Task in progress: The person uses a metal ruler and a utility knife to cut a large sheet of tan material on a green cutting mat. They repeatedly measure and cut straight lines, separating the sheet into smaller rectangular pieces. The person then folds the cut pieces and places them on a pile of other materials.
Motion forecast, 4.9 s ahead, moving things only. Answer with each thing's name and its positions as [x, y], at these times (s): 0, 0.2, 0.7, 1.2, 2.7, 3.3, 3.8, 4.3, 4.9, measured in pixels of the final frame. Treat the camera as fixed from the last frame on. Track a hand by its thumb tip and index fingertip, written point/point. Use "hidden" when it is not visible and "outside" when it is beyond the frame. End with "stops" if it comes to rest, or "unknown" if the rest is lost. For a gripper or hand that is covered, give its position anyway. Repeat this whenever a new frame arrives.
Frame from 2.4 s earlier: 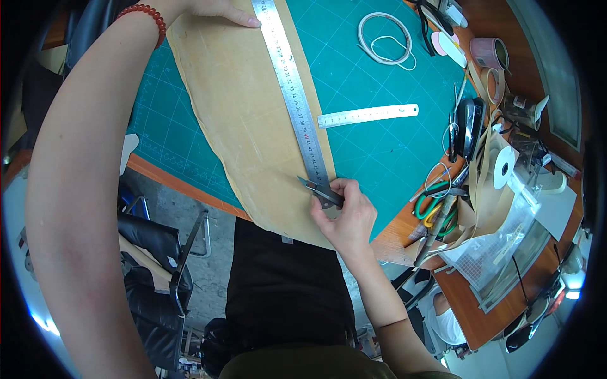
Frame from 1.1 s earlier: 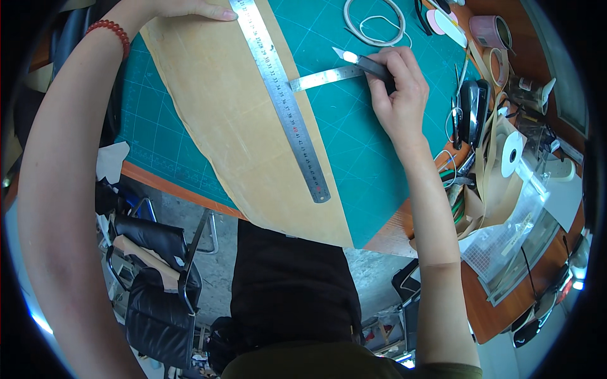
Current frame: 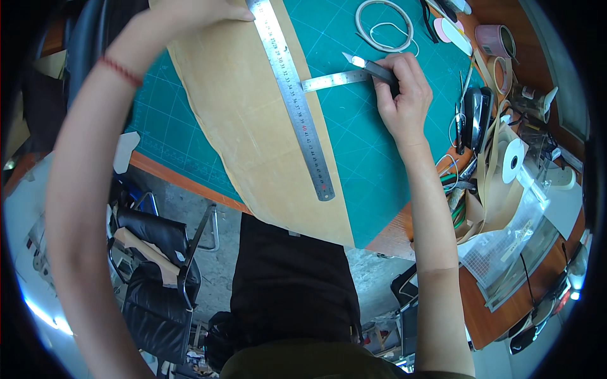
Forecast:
black utility knife: [373, 69] [368, 69] [372, 67] [370, 65] [369, 64] [369, 65] [370, 66] [370, 71] outside
short steel ruler: [349, 78] [345, 78] [347, 76] [345, 76] [344, 73] [344, 74] [344, 74] [347, 79] outside
long steel ruler: [280, 57] [280, 57] [276, 60] [276, 61] [276, 62] [275, 61] [274, 61] [270, 49] [270, 49]
left hand: [247, 24]/outside [307, 157]/[305, 105] [324, 185]/[303, 132] [323, 184]/[304, 130] [328, 187]/[303, 130] unknown
right hand: [377, 76]/[376, 69] [374, 76]/[375, 69] [376, 76]/[377, 68] [375, 73]/[377, 66] [373, 71]/[374, 63] [374, 73]/[374, 66] [374, 73]/[374, 66] [376, 79]/[375, 68] outside

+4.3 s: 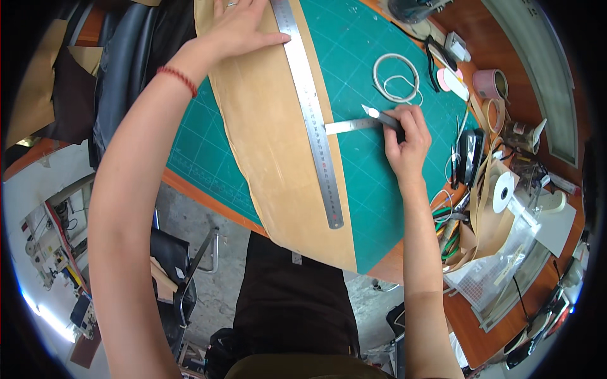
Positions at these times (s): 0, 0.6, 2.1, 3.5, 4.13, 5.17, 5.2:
black utility knife: [384, 118] [361, 3] outside [389, 135] [388, 136] [393, 170] [393, 168]
short steel ruler: [363, 123] [335, 15] outside [367, 140] [366, 140] [372, 171] [372, 170]
left hand: [281, 50]/outside [289, 78]/[277, 12] [283, 84]/[275, 14] [271, 44]/outside [266, 42]/outside [337, 200]/[326, 150] [337, 199]/[327, 149]
right hand: [388, 126]/[389, 116] [363, 11]/[370, 7] outside [393, 140]/[395, 130] [392, 140]/[393, 132] [398, 170]/[399, 165] [397, 169]/[399, 163]

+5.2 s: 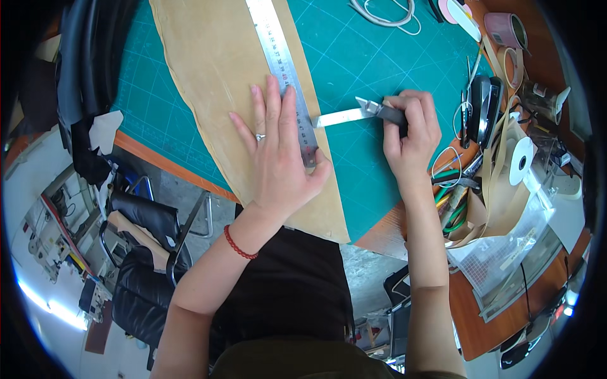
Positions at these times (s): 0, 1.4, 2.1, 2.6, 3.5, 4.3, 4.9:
black utility knife: [384, 112] [382, 104] [382, 111] [405, 101] outside outside [340, 13]
short steel ruler: [357, 115] [352, 109] [349, 112] [365, 101] outside outside [310, 26]
long steel ruler: [268, 31] [269, 40] [271, 32] [264, 24] [246, 28] [254, 44] [254, 44]
left hand: [312, 152]/[290, 87] [309, 149]/[291, 85] [248, 40]/outside outside [244, 42]/outside [243, 38]/outside [238, 42]/outside
right hand: [389, 114]/[391, 106] [385, 107]/[388, 99] [386, 109]/[389, 102] [400, 100]/[402, 88] outside outside [350, 25]/[350, 10]

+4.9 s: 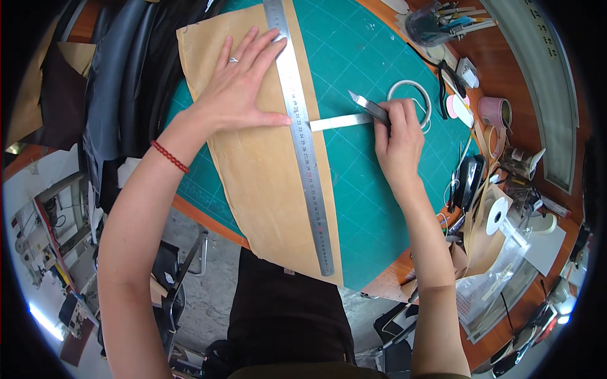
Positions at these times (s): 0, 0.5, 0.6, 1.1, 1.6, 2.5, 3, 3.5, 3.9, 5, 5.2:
black utility knife: [372, 109] [363, 106] [365, 106] [334, 28] [291, 10] [323, 159] [320, 86] [316, 83] [335, 158] [354, 256] [350, 253]
short steel ruler: [349, 120] [345, 117] [348, 117] [420, 113] stops
long steel ruler: [300, 126] [300, 126] [300, 126] [300, 126] [300, 126] [300, 126] [300, 126] [300, 126] [311, 81] [321, 169] [322, 172]
tan leather sheet: [260, 137] [260, 137] [260, 137] [260, 137] [260, 137] [260, 137] [260, 137] [260, 137] [276, 114] [282, 121] [275, 123]
right hand: [377, 120]/[381, 110] [371, 116]/[376, 109] [372, 115]/[377, 108] [342, 44]/[345, 30] [307, 35]/[302, 8] [339, 205]/[331, 163] [317, 104]/[334, 90] [322, 99]/[329, 90] [320, 173]/[342, 159] [335, 262]/[335, 255] [330, 257]/[331, 252]

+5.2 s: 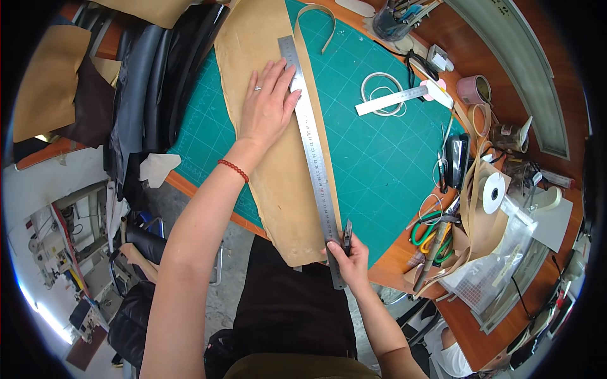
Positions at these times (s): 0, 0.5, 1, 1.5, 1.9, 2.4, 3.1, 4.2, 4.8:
black utility knife: [347, 238] [346, 244] [342, 267] [365, 249] [414, 96] [357, 65] [352, 66] [373, 187] [375, 192]
short steel ruler: [393, 99] [393, 99] [393, 99] [393, 99] [388, 102] [333, 69] [327, 69] [351, 193] [350, 194]
long steel ruler: [316, 163] [316, 165] [306, 160] [308, 163] [306, 168] stops
left hand: [295, 90]/[291, 67] [296, 90]/[294, 68] [293, 89]/[291, 66] [292, 95]/[291, 72] [288, 111]/[286, 86] [285, 111]/[286, 88] [285, 108]/[288, 86] [287, 132]/[277, 56] [272, 123]/[273, 51]
right hand: [329, 242]/[330, 238] [329, 247]/[331, 243] [335, 270]/[345, 273] [364, 251]/[370, 249] [409, 99]/[411, 89] [360, 71]/[358, 62] [356, 70]/[353, 63] [379, 193]/[377, 182] [380, 196]/[376, 187]

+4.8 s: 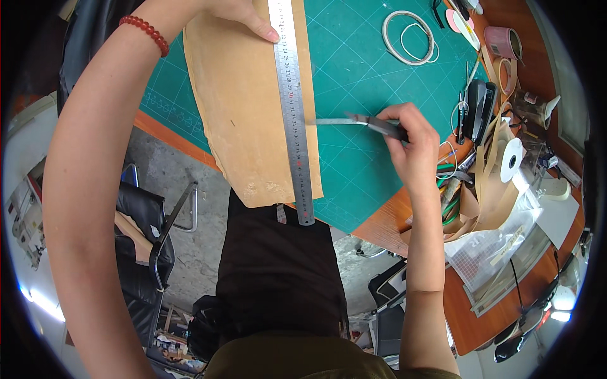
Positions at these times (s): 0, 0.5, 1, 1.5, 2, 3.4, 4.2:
black utility knife: [381, 126] [373, 120] [375, 119] [371, 121] [379, 113] [387, 3] [395, 38]
short steel ruler: [351, 121] [349, 122] [350, 121] [348, 123] [352, 120] [352, 5] [416, 134]
left hand: [253, 33]/outside [256, 45]/outside [256, 44]/outside [257, 44]/outside [268, 49]/outside [270, 30]/outside [285, 47]/outside
right hand: [387, 133]/[384, 119] [380, 128]/[376, 115] [380, 127]/[377, 114] [378, 128]/[374, 116] [383, 115]/[383, 103] [389, 18]/[391, 5] [389, 57]/[396, 37]

